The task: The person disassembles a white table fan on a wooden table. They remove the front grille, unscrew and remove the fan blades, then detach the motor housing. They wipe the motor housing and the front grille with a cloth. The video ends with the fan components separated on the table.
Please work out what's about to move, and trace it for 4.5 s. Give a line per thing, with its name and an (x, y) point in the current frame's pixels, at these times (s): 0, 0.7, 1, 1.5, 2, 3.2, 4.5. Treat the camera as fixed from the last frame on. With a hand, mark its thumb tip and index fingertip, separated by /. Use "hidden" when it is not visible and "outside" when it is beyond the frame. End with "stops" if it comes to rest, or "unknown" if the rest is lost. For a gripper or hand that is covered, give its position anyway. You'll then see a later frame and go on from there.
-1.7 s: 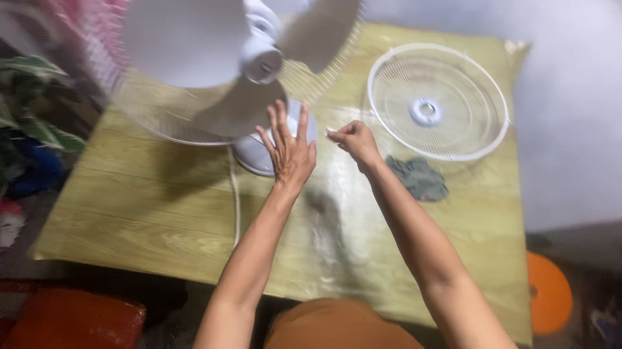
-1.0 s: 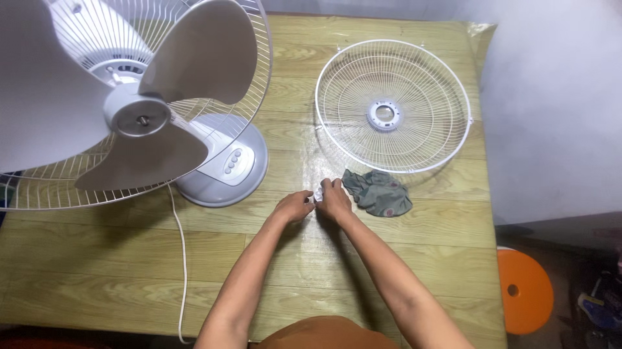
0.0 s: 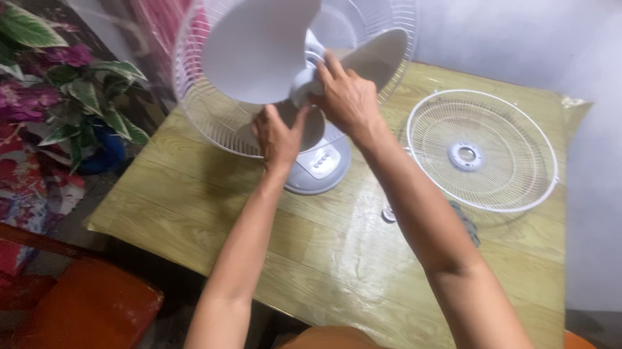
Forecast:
grey three-blade fan propeller: (309, 85) (314, 93) (314, 92) (322, 111) (438, 171) (491, 138) (464, 139)
rear wire grille with slotted hub: (299, 53) (299, 53) (299, 53) (299, 53) (299, 53) (299, 53) (322, 71)
white plastic ring lock nut: hidden hidden hidden hidden (296, 71) (296, 71) (321, 74)
left hand: (310, 108)/(282, 106) (322, 112)/(287, 90) (320, 108)/(289, 94) (332, 127)/(302, 89) (382, 169)/(376, 151) (452, 162)/(448, 153) outside
right hand: (311, 102)/(319, 60) (316, 108)/(329, 76) (317, 103)/(330, 77) (328, 122)/(337, 96) (440, 177)/(456, 164) (500, 144)/(499, 147) (301, 73)/(331, 62)

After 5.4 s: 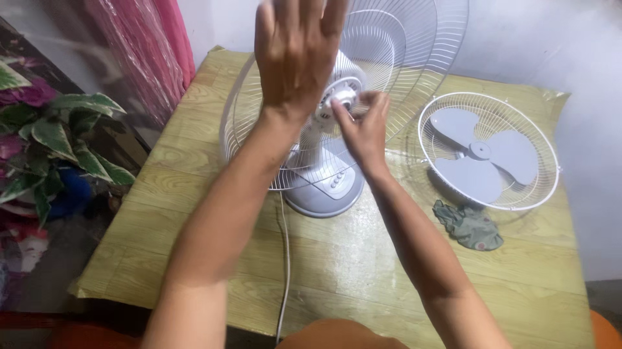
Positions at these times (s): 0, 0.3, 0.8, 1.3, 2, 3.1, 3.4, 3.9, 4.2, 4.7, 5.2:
right hand: (331, 103)/(356, 95) (339, 111)/(354, 90) (333, 99)/(355, 92) (342, 95)/(362, 93) (339, 99)/(354, 100) (335, 103)/(361, 92) (331, 106)/(348, 93) (341, 95)/(345, 104) (328, 109)/(344, 93) (330, 109)/(352, 102) (325, 114)/(356, 100)

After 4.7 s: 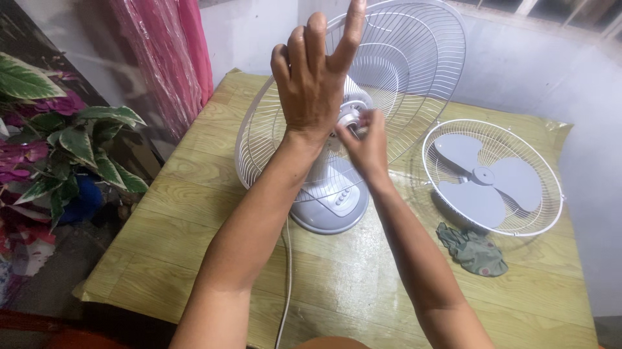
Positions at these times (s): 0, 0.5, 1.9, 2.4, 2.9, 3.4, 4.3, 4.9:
right hand: (338, 125)/(358, 119) (332, 130)/(361, 117) (345, 119)/(353, 119) (355, 113)/(345, 128) (348, 122)/(369, 112) (340, 132)/(364, 115) (342, 127)/(355, 113) (334, 140)/(364, 118)

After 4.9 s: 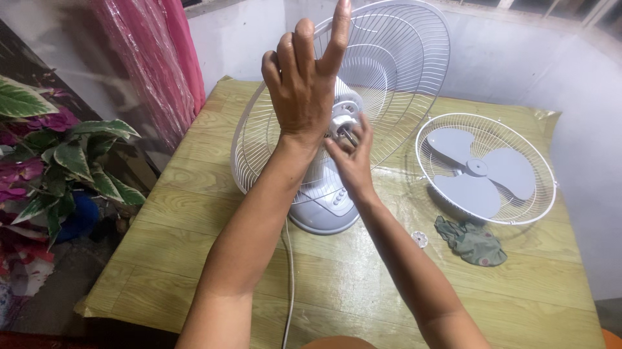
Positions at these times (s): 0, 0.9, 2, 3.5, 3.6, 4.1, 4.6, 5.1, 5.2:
right hand: (328, 141)/(356, 118) (344, 132)/(348, 127) (349, 123)/(349, 119) (365, 123)/(349, 130) (366, 121)/(347, 130) (368, 122)/(343, 129) (370, 118)/(348, 125) (351, 112)/(347, 121) (333, 123)/(349, 119)

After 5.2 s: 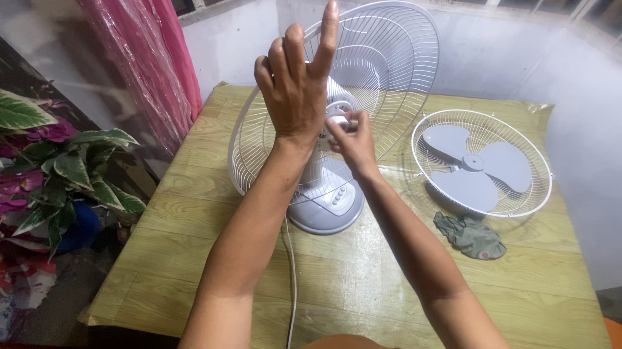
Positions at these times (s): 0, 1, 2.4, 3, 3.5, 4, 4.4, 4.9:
rear wire grille with slotted hub: (335, 113) (336, 110) (354, 115) (354, 115) (354, 115) (374, 149) (450, 159) (527, 237)
white plastic ring lock nut: (337, 124) (337, 125) (435, 221) (427, 207) (426, 204) stops
left hand: (303, 41)/(329, 10) (299, 39)/(330, 7) (391, 182)/(392, 167) (396, 202)/(402, 188) (299, 149)/(279, 141) (286, 162)/(284, 165) (373, 152)/(367, 159) (454, 193)/(450, 206)
right hand: (328, 121)/(343, 117) (325, 135)/(348, 111) (421, 228)/(438, 215) (422, 209)/(435, 201) (368, 143)/(377, 123) (365, 159)/(389, 127) (437, 176)/(467, 149) (527, 239)/(552, 231)

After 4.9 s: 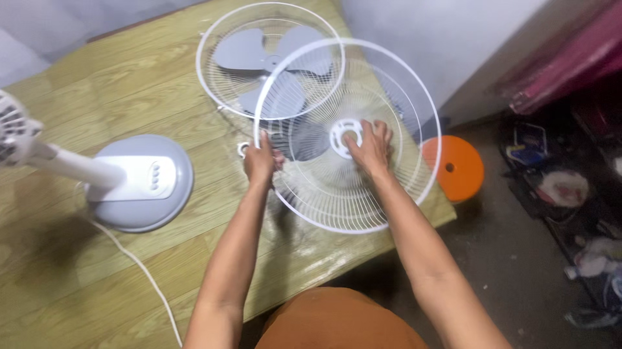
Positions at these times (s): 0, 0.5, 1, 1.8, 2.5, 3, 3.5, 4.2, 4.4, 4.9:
small white round blade cap: (262, 169) (262, 169) (262, 169) (262, 169) (219, 174) (237, 172) (252, 171) stops
rear wire grille with slotted hub: (347, 138) (369, 175) (376, 183) stops
white plastic ring lock nut: (243, 149) (243, 149) (243, 149) (243, 149) (243, 149) (231, 145) hidden hidden hidden hidden
grey-green cloth: (299, 142) (299, 142) (311, 146) (293, 113) (264, 174) (253, 163) (237, 132) outside outside outside
left hand: (263, 132)/(270, 144) (302, 159)/(301, 168) (218, 194)/(216, 193) (261, 124)/(262, 125) (223, 176)/(215, 167) (231, 178)/(223, 156) (203, 135)/(191, 114) outside outside outside
right hand: (346, 141)/(363, 121) (363, 169)/(373, 156) (282, 160)/(292, 153) (333, 91)/(316, 94) (251, 164)/(250, 149) (248, 150)/(241, 139) (231, 106)/(236, 103) outside outside outside

